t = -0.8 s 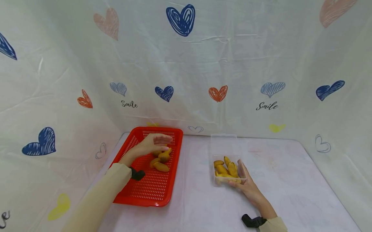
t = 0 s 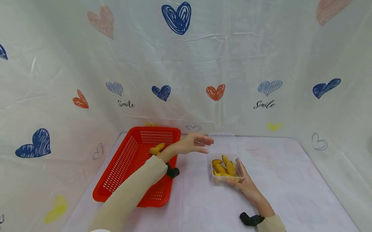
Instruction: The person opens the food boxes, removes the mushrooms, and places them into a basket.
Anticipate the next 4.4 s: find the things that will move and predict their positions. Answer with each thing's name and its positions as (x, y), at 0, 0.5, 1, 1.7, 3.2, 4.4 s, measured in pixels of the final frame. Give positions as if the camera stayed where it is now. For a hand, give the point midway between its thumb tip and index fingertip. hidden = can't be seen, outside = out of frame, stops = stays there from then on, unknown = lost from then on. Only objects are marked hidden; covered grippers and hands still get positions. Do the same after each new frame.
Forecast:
left hand: (209, 148) (224, 158) (229, 163) (231, 167) stops

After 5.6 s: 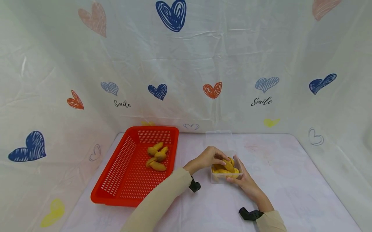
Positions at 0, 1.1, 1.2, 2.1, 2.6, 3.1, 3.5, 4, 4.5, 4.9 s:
yellow mushroom with wide cap: (229, 166) (229, 162) (229, 161) (218, 147) (194, 145) (170, 152) (161, 159) (156, 167) (155, 175) (155, 175)
left hand: (227, 164) (223, 158) (222, 156) (208, 142) (183, 140) (160, 148) (151, 155) (146, 163) (145, 172) (144, 173)

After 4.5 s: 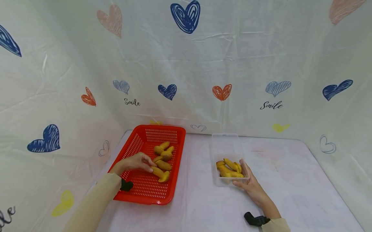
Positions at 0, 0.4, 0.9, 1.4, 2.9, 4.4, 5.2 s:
left hand: (151, 170) (150, 170) (148, 171) (148, 160) (214, 151) (228, 164) (229, 167)

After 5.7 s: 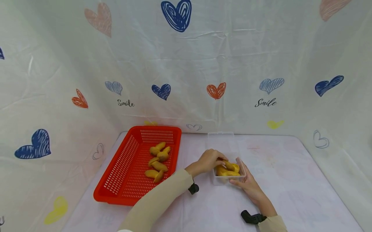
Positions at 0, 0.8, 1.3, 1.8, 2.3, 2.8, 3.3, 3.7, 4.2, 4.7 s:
yellow mushroom with long stem: (231, 166) (232, 159) (224, 152) (203, 147) (181, 145) (158, 144) (148, 149) (145, 152) (146, 155) (144, 157)
left hand: (226, 164) (224, 156) (214, 149) (192, 145) (170, 145) (148, 146) (137, 150) (135, 153) (135, 157) (136, 160)

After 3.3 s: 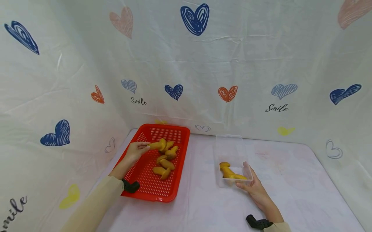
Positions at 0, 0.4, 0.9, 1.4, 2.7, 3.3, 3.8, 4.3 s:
yellow mushroom with long stem: (158, 146) (155, 148) (156, 152) (154, 154) stops
left hand: (147, 146) (144, 149) (144, 154) (144, 156) (159, 139) (183, 134) (207, 138) (229, 154)

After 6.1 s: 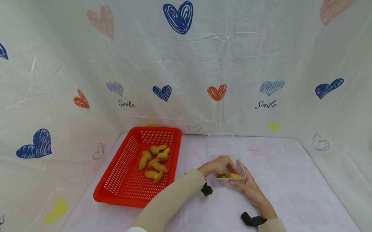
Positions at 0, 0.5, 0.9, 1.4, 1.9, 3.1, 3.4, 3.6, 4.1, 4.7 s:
yellow mushroom with brownish cap: (230, 175) (231, 174) (230, 172) (230, 166) (220, 158) (164, 155) (151, 159) (145, 162) (138, 167) (138, 171)
left hand: (234, 177) (235, 175) (235, 170) (236, 163) (225, 154) (166, 150) (153, 154) (146, 157) (139, 163) (140, 167)

